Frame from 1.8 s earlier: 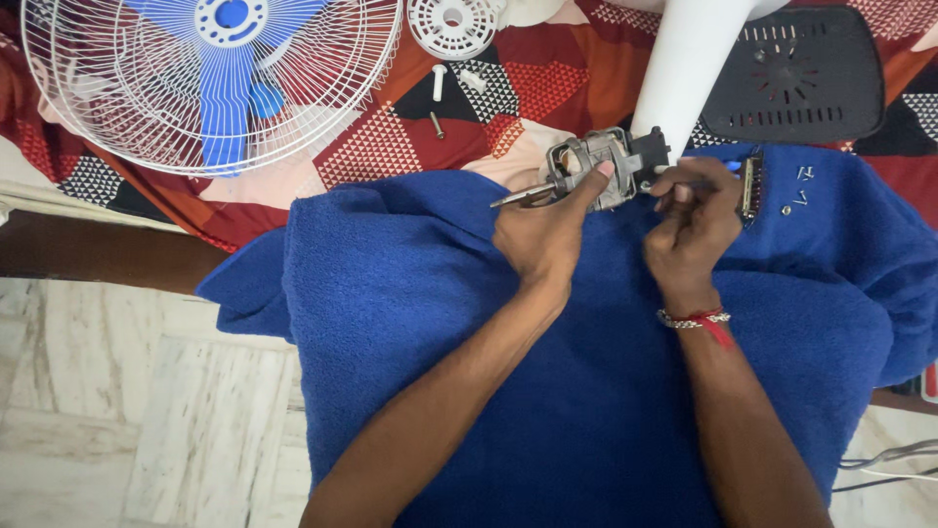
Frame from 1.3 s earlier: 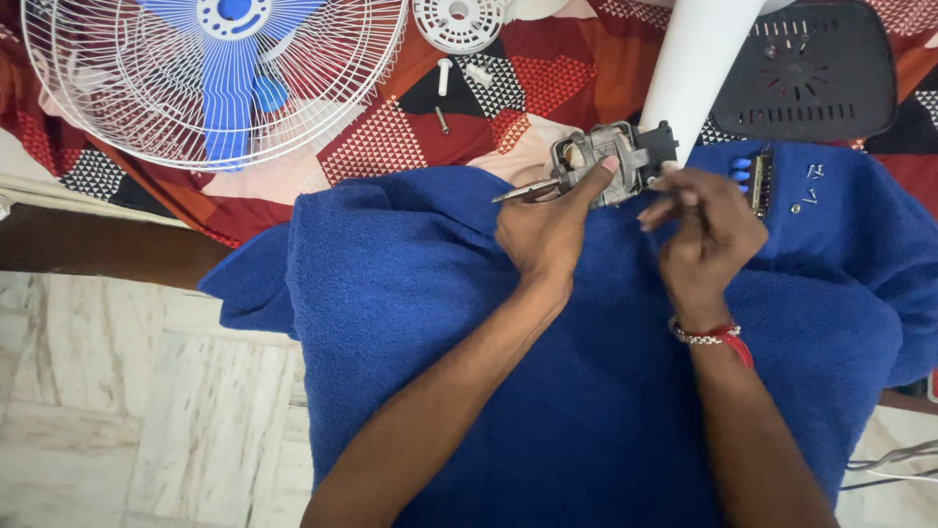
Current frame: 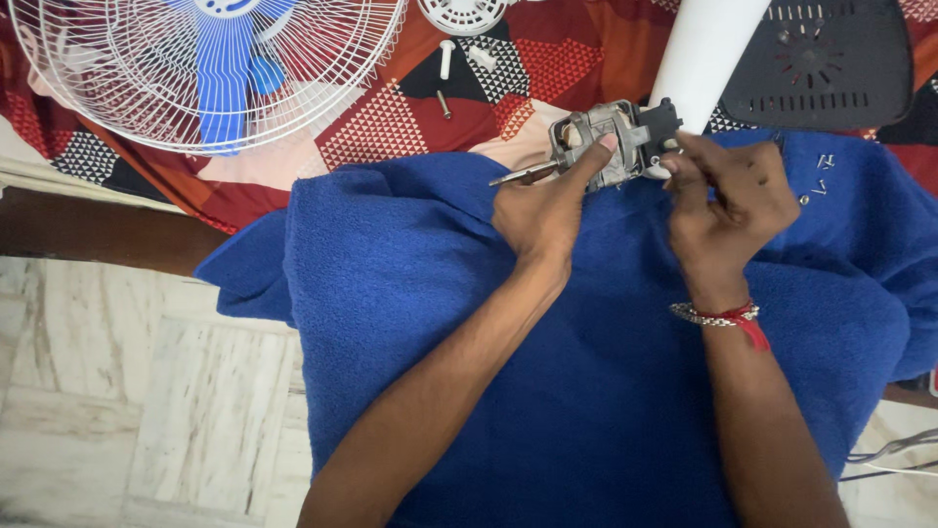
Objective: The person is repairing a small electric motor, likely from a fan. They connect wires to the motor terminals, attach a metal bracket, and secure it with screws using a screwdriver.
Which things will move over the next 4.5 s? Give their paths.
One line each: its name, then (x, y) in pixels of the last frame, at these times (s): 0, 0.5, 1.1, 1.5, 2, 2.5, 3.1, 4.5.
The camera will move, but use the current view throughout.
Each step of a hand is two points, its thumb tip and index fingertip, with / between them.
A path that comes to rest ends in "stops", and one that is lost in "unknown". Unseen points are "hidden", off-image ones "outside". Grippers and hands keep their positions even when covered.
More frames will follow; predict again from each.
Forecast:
small blue screwdriver: (703, 154) (700, 155) (697, 156) (694, 157) (692, 163) (686, 170) (703, 162) (694, 191)
right hand: (675, 154)/(695, 134) (713, 144)/(699, 130) (705, 159)/(695, 142) (721, 156)/(723, 124) (701, 151)/(726, 156) (706, 153)/(701, 150) (704, 155)/(718, 136) (649, 162)/(670, 151)

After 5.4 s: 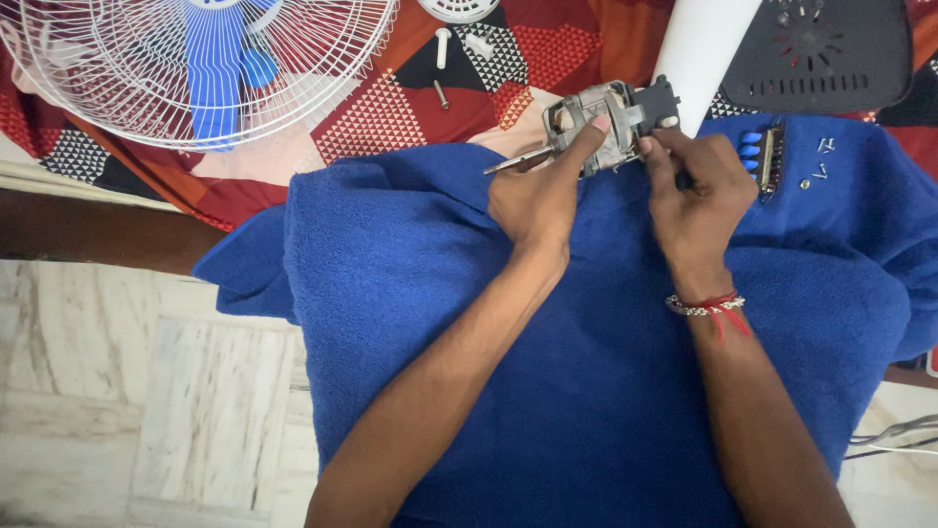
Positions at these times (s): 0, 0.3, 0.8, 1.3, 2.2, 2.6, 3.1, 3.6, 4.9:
black gearbox cover plate: (655, 106) (655, 105) (698, 101) (637, 164) (639, 165) (639, 165) (632, 175) hidden (708, 112)
small blue screwdriver: hidden hidden hidden (671, 156) (698, 168) (722, 199) stops
left hand: (602, 121)/(582, 144) (599, 122)/(581, 139) (597, 120)/(575, 148) (595, 117)/(577, 134) (592, 119)/(571, 131) (591, 134)/(581, 143) (586, 135)/(574, 163) (598, 135)/(593, 138) (591, 125)/(577, 157)
right hand: (648, 144)/(661, 140) (649, 155)/(659, 136) (695, 142)/(706, 151) (654, 190)/(663, 184) (668, 180)/(679, 173) (579, 185)/(552, 188) (578, 185)/(554, 183) (573, 204)/(558, 188) (696, 144)/(707, 154)

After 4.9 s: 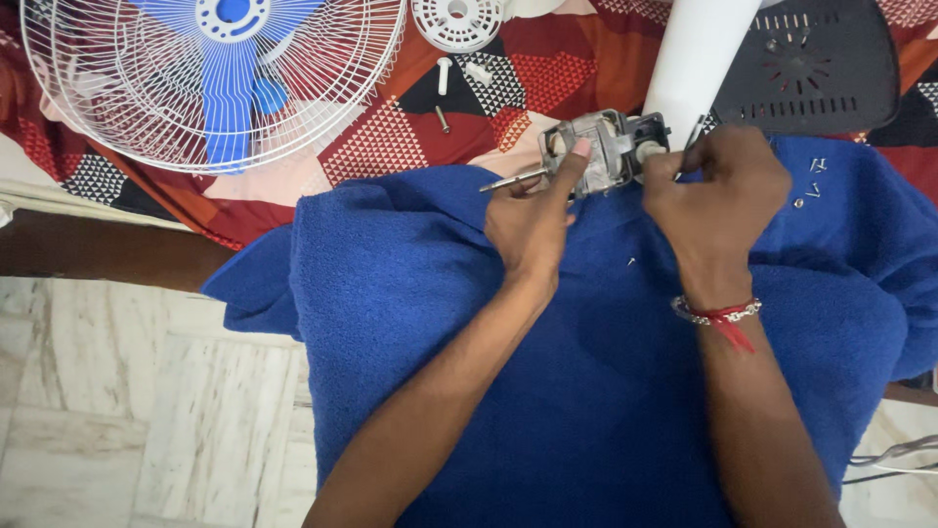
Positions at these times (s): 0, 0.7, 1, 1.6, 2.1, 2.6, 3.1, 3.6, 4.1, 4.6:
black gearbox cover plate: (695, 135) (648, 132) (645, 139) (640, 140) (639, 138) (638, 139) (638, 136) (638, 138) (639, 148) (642, 155)
small silver screw: hidden hidden hidden hidden hidden hidden (658, 165) (654, 162) (658, 147) (662, 132)
left hand: (582, 148)/(570, 178) (589, 150)/(571, 198) (580, 148)/(568, 176) (579, 148)/(566, 169) (573, 147)/(564, 167) (573, 146)/(564, 168) (574, 144)/(564, 172) stops
right hand: (685, 165)/(695, 175) (642, 157)/(658, 165) (668, 160)/(702, 118) (636, 177)/(663, 130) (703, 183)/(717, 135) (703, 156)/(705, 172) (662, 171)/(667, 157) (663, 178)/(664, 169) (700, 150)/(709, 151) (675, 136)/(680, 130)

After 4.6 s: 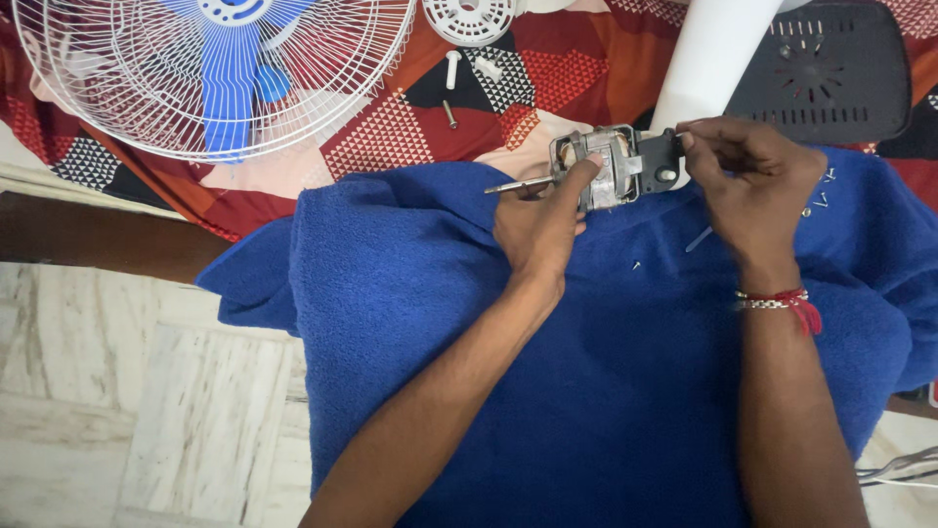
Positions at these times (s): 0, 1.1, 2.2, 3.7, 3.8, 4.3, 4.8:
metal fan motor: (595, 167) (597, 168) (591, 167) (581, 162) (577, 160) (565, 158) (577, 156)
black gearbox cover plate: (660, 158) (659, 159) (653, 164) (644, 166) (640, 162) (627, 158) (642, 158)
small blue screwdriver: (701, 238) (701, 238) (701, 238) (701, 238) (701, 238) (701, 238) (721, 225)
small silver screw: (679, 135) (678, 138) (666, 136) (665, 149) hidden hidden hidden
left hand: (595, 159)/(575, 177) (596, 158)/(574, 170) (587, 157)/(552, 172) (632, 178)/(552, 164) (627, 173)/(550, 163) (612, 173)/(548, 165) (624, 173)/(553, 163)
right hand: (692, 140)/(697, 134) (693, 147)/(693, 138) (677, 135)/(675, 131) (683, 145)/(682, 148) (701, 142)/(692, 148) (615, 272)/(646, 282) (701, 219)/(720, 242)

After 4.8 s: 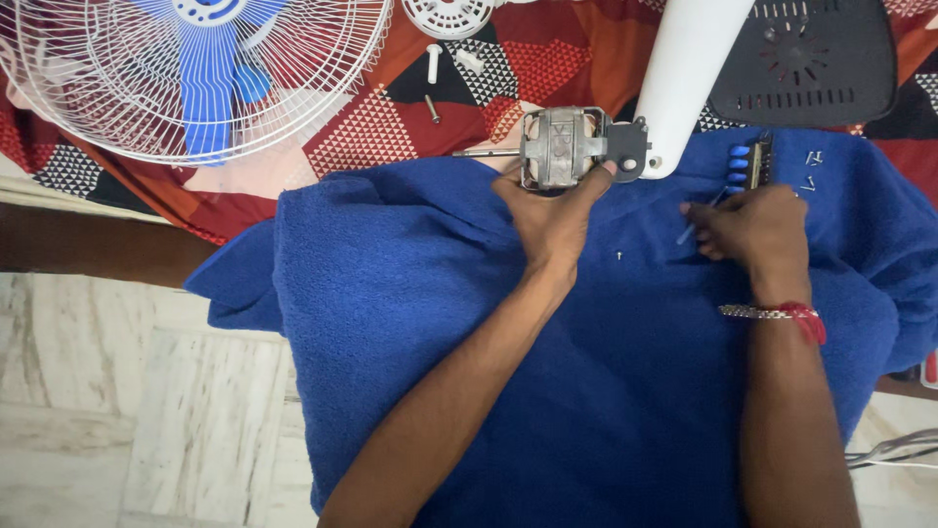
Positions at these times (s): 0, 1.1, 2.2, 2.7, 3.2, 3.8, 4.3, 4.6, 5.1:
small blue screwdriver: (703, 216) (667, 149) (667, 144) (674, 147) (693, 145) (727, 150) (753, 152) (831, 130) (827, 130)
right hand: (688, 207)/(708, 230) (665, 143)/(671, 134) (658, 151)/(665, 143) (652, 145)/(673, 129) (659, 146)/(672, 129) (666, 154)/(675, 146) (656, 144)/(661, 140) (661, 146)/(672, 133) (658, 139)/(681, 124)

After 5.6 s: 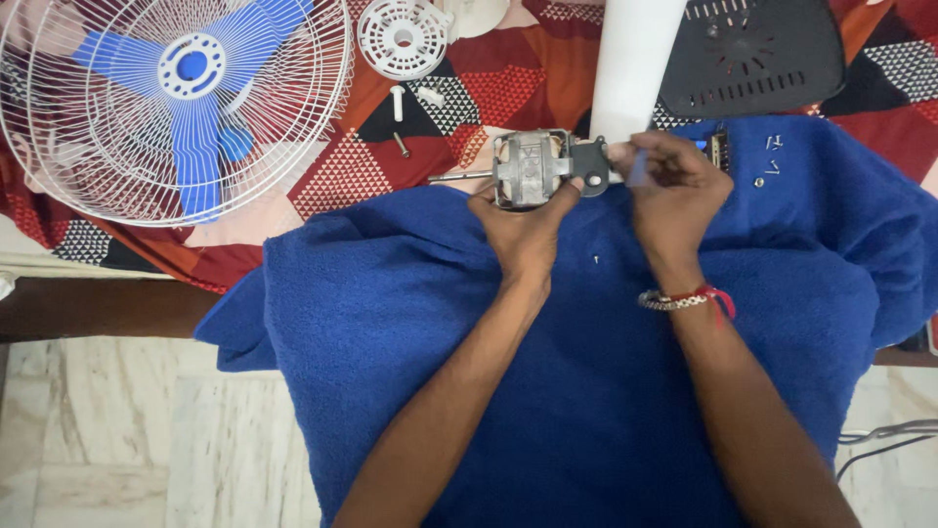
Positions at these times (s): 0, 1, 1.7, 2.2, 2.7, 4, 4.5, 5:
small blue screwdriver: (639, 164) (654, 137) (659, 141) (662, 144) (663, 151) (636, 147) stops
right hand: (621, 145)/(635, 135) (647, 132)/(635, 141) (646, 136)/(649, 128) (648, 133)/(670, 137) (649, 134)/(665, 136) (644, 141)/(642, 111) (615, 134)/(613, 112) (646, 121)/(656, 108)

